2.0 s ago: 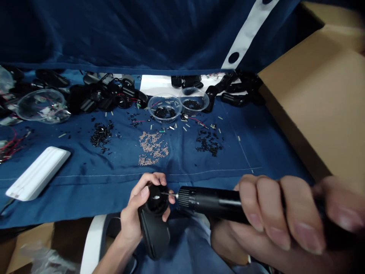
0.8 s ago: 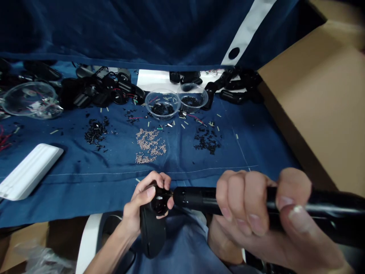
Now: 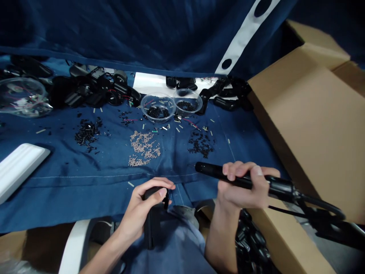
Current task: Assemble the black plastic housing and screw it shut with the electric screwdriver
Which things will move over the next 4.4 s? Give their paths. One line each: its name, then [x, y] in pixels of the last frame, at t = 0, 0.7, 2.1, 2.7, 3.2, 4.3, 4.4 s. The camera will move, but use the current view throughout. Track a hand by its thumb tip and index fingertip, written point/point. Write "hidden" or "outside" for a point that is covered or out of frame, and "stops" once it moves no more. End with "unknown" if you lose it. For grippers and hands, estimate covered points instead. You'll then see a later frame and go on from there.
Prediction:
black plastic housing: [152, 215] [160, 193] [156, 216] [156, 215] [147, 218] [142, 234] [140, 233]
black electric screwdriver: [246, 180] [270, 191] [264, 193] [262, 196] [263, 208] [233, 219] [233, 222]
left hand: [168, 189]/[171, 189] [178, 189]/[180, 189] [170, 181]/[172, 183] [167, 179]/[169, 180] [156, 179]/[160, 185] [149, 186]/[153, 199] [146, 187]/[152, 200]
right hand: [252, 169]/[260, 177] [306, 183]/[291, 187] [299, 191]/[285, 193] [296, 199]/[285, 199] [333, 212]/[309, 217] [272, 225]/[257, 234] [274, 231]/[258, 236]

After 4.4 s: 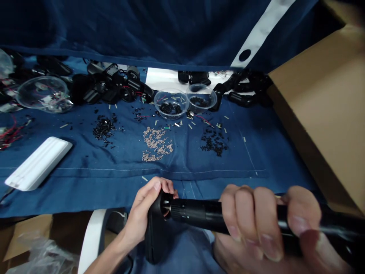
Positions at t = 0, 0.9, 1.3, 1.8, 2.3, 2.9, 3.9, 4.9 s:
black plastic housing: [157, 226] [137, 190] [130, 178] [164, 173] [165, 171] [164, 172] [166, 171] [169, 168]
black electric screwdriver: [265, 222] [261, 159] [297, 182] [293, 191] [295, 193] [295, 198] [299, 199] [282, 197]
right hand: [330, 237]/[295, 240] [278, 147]/[284, 154] [331, 178]/[326, 184] [352, 195]/[327, 196] [347, 197]/[327, 197] [350, 200]/[330, 203] [349, 197]/[328, 201] [296, 186]/[297, 200]

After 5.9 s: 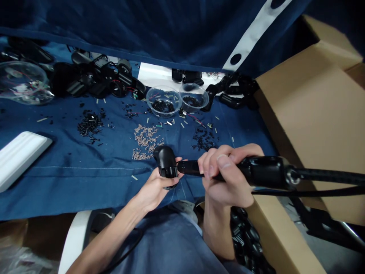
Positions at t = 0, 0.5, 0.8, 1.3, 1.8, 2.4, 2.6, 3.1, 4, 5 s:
black plastic housing: [166, 164] [166, 164] [168, 167] [167, 167] [166, 168] [166, 169] [168, 170] [167, 168] [166, 169] [96, 187]
black electric screwdriver: [234, 170] [235, 180] [271, 203] [246, 177] [267, 187] [278, 193] [275, 193] [275, 195] [233, 184] [187, 153]
left hand: [182, 181]/[181, 159] [182, 182]/[181, 160] [182, 185]/[183, 162] [179, 185]/[181, 161] [180, 173]/[179, 162] [183, 173]/[179, 164] [184, 174]/[180, 165] [181, 190]/[179, 164] [176, 194]/[179, 172] [118, 185]/[116, 168]
right hand: [218, 159]/[232, 166] [221, 164]/[235, 172] [258, 186]/[272, 195] [250, 165]/[256, 174] [277, 177]/[280, 187] [294, 186]/[293, 197] [291, 183]/[290, 195] [296, 189]/[292, 200] [232, 169]/[240, 178] [188, 139]/[196, 144]

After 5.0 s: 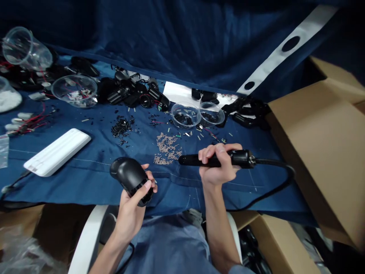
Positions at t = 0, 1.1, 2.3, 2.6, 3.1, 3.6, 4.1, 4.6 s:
black plastic housing: [132, 180] [158, 168] [156, 171] [157, 170] [157, 170] [177, 166] [231, 182] [256, 177]
black electric screwdriver: [216, 159] [257, 174] [270, 182] [269, 183] [258, 184] [282, 195] [272, 206] [277, 208]
left hand: [150, 180]/[146, 166] [176, 168]/[171, 161] [181, 192]/[168, 161] [182, 193]/[169, 161] [177, 196]/[166, 160] [174, 164]/[186, 160] [221, 166]/[247, 171] [241, 186]/[266, 161]
right hand: [217, 148]/[223, 153] [280, 181]/[275, 190] [289, 195]/[283, 201] [283, 194]/[279, 200] [258, 187]/[264, 196] [294, 195]/[286, 198] [282, 201]/[278, 205] [286, 199]/[277, 203]

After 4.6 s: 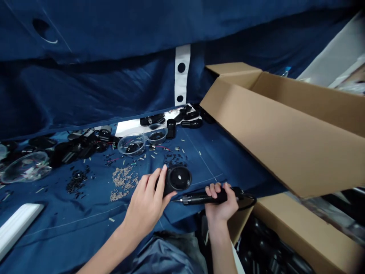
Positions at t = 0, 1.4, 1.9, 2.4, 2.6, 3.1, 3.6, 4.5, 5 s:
black electric screwdriver: [212, 197] [209, 188] [188, 190] [197, 182] [199, 180] [197, 179] [185, 178] [140, 176] [185, 172]
left hand: [173, 193]/[167, 166] [186, 205]/[199, 200] outside [40, 217]/[46, 214] [71, 197]/[73, 195] [65, 201]/[69, 197] [68, 200]/[72, 197] [68, 201]/[72, 199] [103, 194]/[107, 192]
right hand: [225, 184]/[225, 190] [220, 173]/[217, 176] unknown

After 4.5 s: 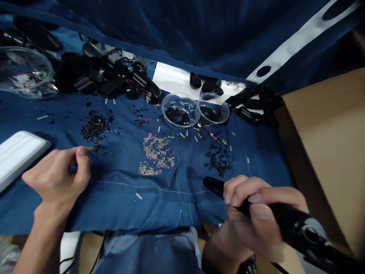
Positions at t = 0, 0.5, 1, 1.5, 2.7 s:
black electric screwdriver: [263, 211] [275, 199] [247, 192] [246, 190] [255, 192]
left hand: [84, 154]/[87, 150] [138, 167]/[140, 164] [196, 177]/[197, 173] [202, 176]/[201, 173] [204, 175]/[202, 174]
right hand: [252, 202]/[258, 204] [316, 198]/[299, 199] [287, 194]/[275, 196] [291, 192]/[275, 193] [310, 200]/[290, 198]

